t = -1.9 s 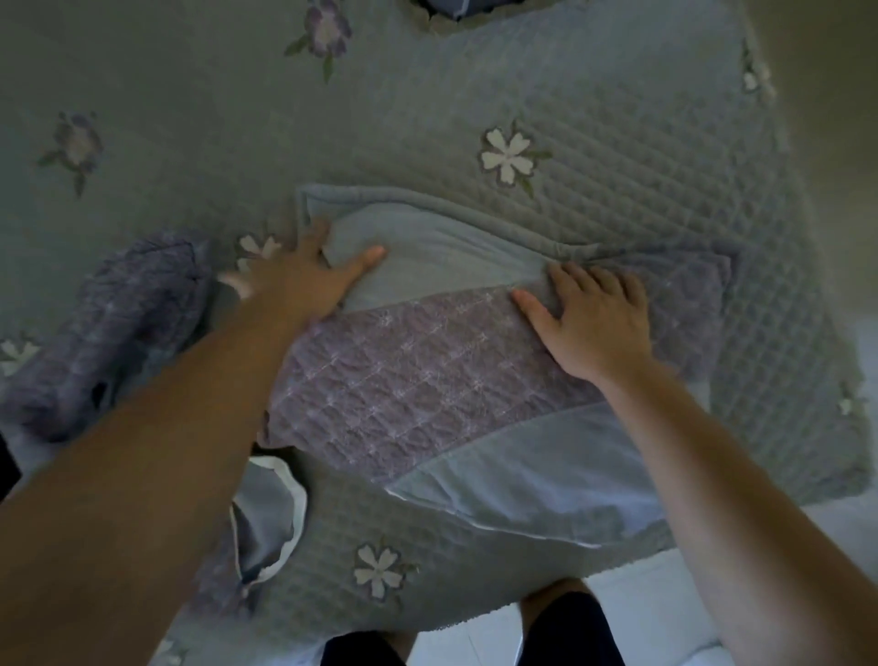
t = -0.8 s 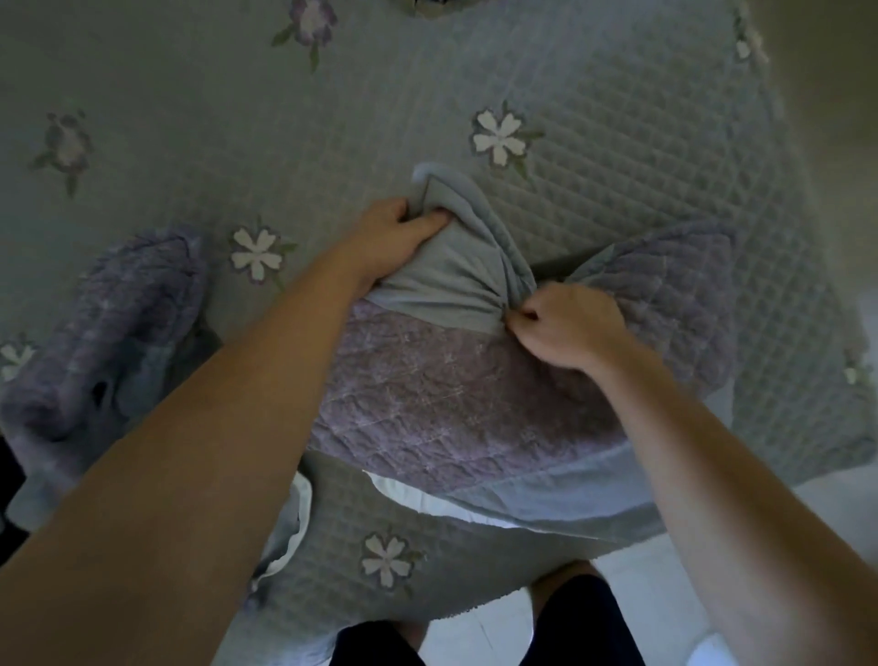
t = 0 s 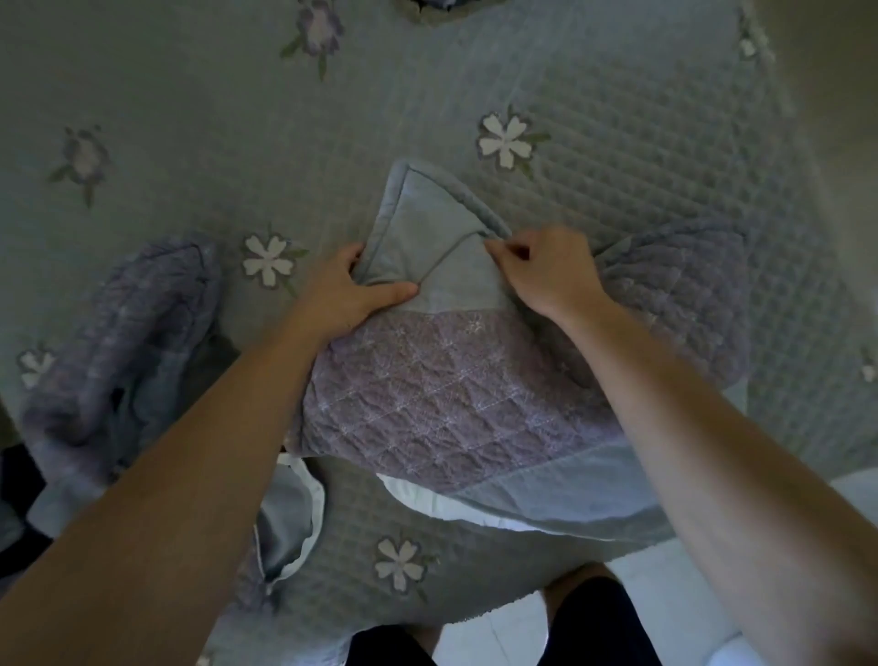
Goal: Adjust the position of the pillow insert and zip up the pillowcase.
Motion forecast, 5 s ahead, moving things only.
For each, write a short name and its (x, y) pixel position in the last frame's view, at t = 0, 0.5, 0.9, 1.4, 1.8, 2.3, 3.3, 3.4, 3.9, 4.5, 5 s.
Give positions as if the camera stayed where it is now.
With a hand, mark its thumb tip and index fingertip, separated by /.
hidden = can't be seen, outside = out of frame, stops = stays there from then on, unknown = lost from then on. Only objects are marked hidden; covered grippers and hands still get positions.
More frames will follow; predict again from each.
pillow in purple and gray quilted case: (508, 382) (489, 380) (488, 380) (504, 394) (497, 387) (481, 337) (495, 349) (493, 339) (477, 345) (484, 358) (472, 337)
left hand: (423, 289)/(386, 251) (334, 202)/(364, 254) (332, 234)/(325, 268) (294, 279)/(301, 302) (338, 274)/(330, 304) (453, 365)/(422, 278) (455, 369)/(424, 330) (454, 352)/(424, 310) (302, 420)/(254, 399) (252, 317)/(284, 319) (180, 362)/(189, 353)
right hand: (490, 240)/(509, 271) (376, 291)/(356, 296) (421, 264)/(441, 251) (466, 294)/(473, 288) (434, 279)/(428, 274) (524, 305)/(552, 242) (557, 326)/(578, 283) (554, 310)/(576, 271) (654, 405)/(701, 373) (566, 451)/(671, 347) (477, 373)/(458, 333)

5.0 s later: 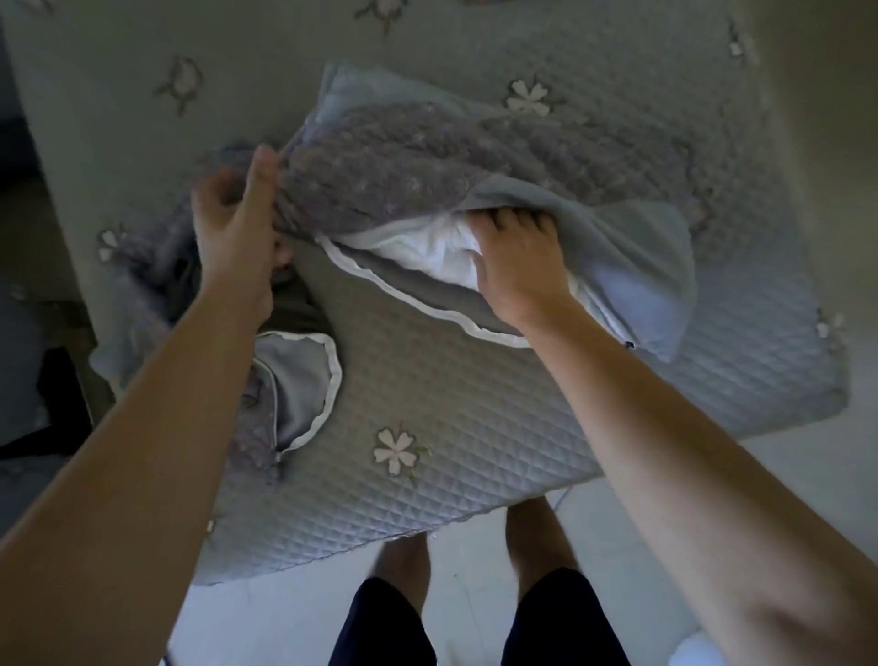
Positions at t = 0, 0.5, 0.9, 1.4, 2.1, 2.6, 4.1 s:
pillow in purple and gray quilted case: (487, 206) (484, 218) (487, 246) (468, 250) (470, 266) (476, 258) (469, 255)
left hand: (285, 152)/(273, 184) (300, 224)/(286, 221) (339, 315)/(324, 285) (316, 201)/(328, 228) (278, 291)/(250, 285) (430, 272)/(444, 276) (612, 345)/(590, 365)
right hand: (486, 256)/(475, 220) (441, 302)/(440, 245) (359, 316)/(360, 329) (330, 327)/(334, 334) (427, 376)/(448, 349) (670, 344)/(616, 335) (644, 368)/(640, 378)

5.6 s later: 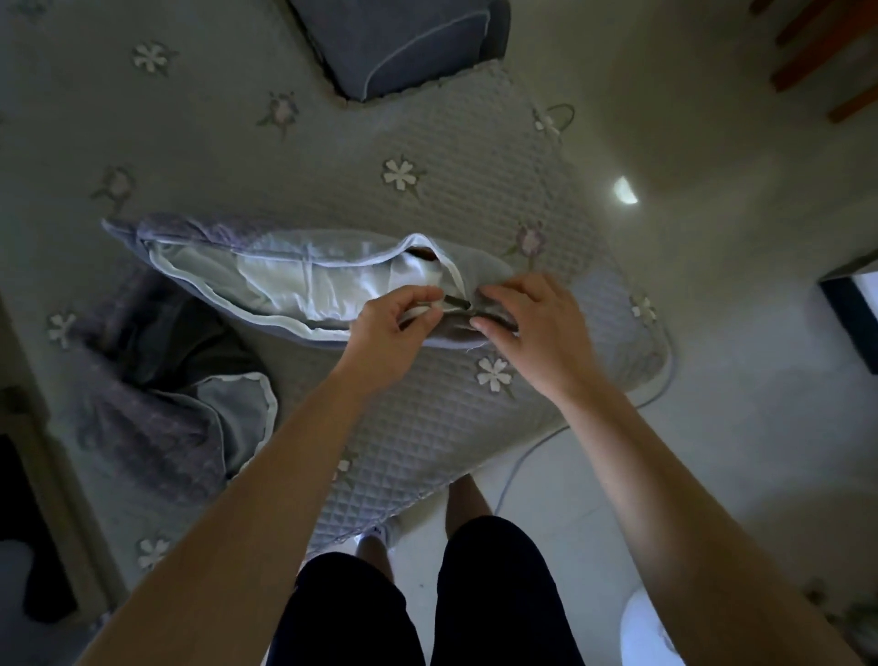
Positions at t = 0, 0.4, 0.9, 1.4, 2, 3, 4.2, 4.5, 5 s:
pillow in purple and gray quilted case: (336, 282) (337, 278) (344, 277) (362, 288) (389, 286) (356, 302) (359, 304) (359, 302) (358, 280)
left hand: (438, 310)/(445, 295) (483, 289)/(482, 295) (461, 294)/(455, 300) (378, 285)/(371, 293) (316, 281)/(308, 290) (218, 344)/(204, 327) (200, 315)/(197, 322) (149, 311)/(145, 320) (182, 261)/(165, 266)
right hand: (479, 314)/(488, 288) (508, 310)/(512, 294) (506, 311)/(516, 307) (550, 312)/(554, 299) (458, 288)/(463, 278) (304, 309)/(324, 297) (312, 313)/(326, 304) (311, 315)/(327, 303) (390, 250)/(404, 246)

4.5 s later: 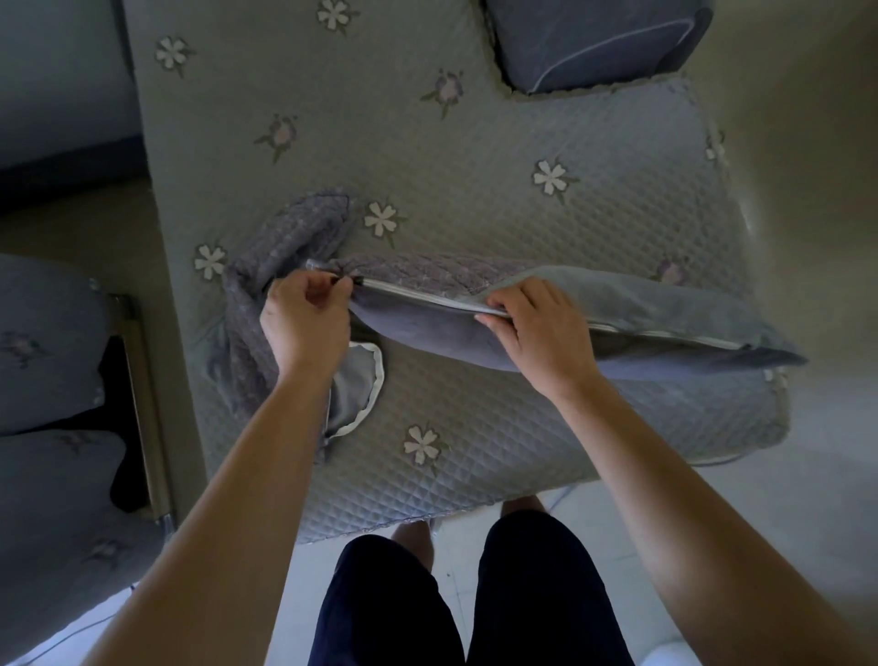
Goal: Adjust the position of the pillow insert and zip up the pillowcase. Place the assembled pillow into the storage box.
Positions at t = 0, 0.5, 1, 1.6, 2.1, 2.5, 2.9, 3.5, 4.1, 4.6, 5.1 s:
pillow in purple and gray quilted case: (542, 316) (549, 295) (504, 301) (499, 301) (502, 306) (520, 312) (510, 297) (502, 295) (494, 273) stops
left hand: (345, 279)/(337, 286) (379, 236)/(367, 238) (370, 340)/(357, 338) (526, 323)/(501, 272) (628, 274)/(611, 230) (605, 248)/(564, 260) (529, 220)/(507, 205) (435, 277)/(375, 267) (450, 278)/(415, 239) (368, 378)/(353, 346) (246, 421)/(207, 396)
right hand: (486, 316)/(501, 307) (597, 274)/(601, 269) (541, 386)/(526, 368) (556, 354)/(605, 312) (655, 375)/(641, 383) (667, 357)/(648, 379) (650, 309)/(701, 324) (514, 292)/(558, 248) (478, 306)/(516, 269) (448, 315)/(489, 270) (188, 322)/(191, 257)

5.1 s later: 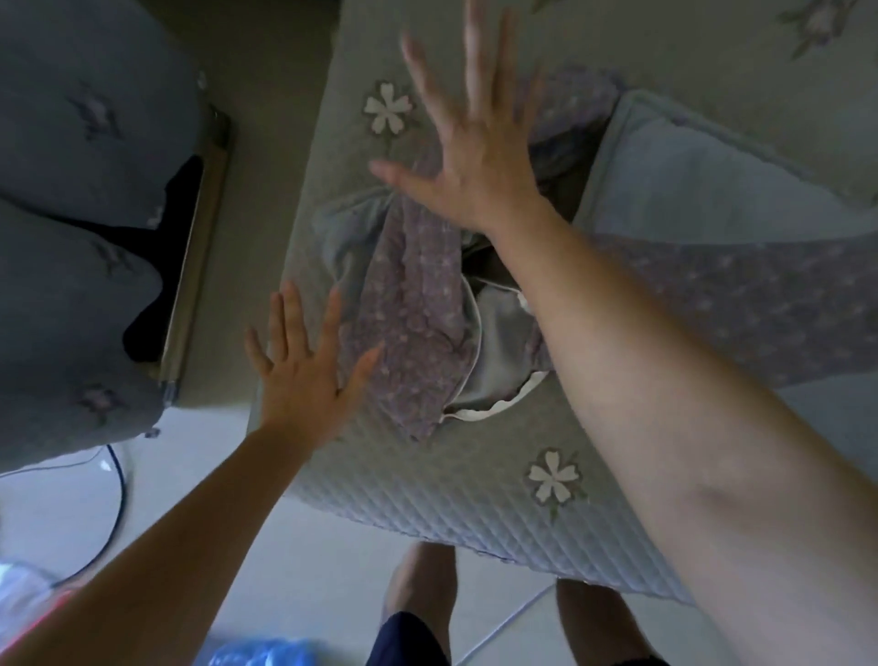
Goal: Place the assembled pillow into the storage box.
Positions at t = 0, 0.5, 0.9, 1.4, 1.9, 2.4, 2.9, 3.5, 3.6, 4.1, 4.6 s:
empty crumpled purple and gray pillowcase: (446, 268) (452, 280) (434, 305) hidden hidden hidden hidden hidden hidden hidden hidden
left hand: (371, 351)/(333, 290) (435, 355)/(392, 269) (405, 317)/(362, 244) unknown
right hand: (379, 171)/(420, 73) (459, 341)/(468, 236) (469, 294)/(480, 240) unknown

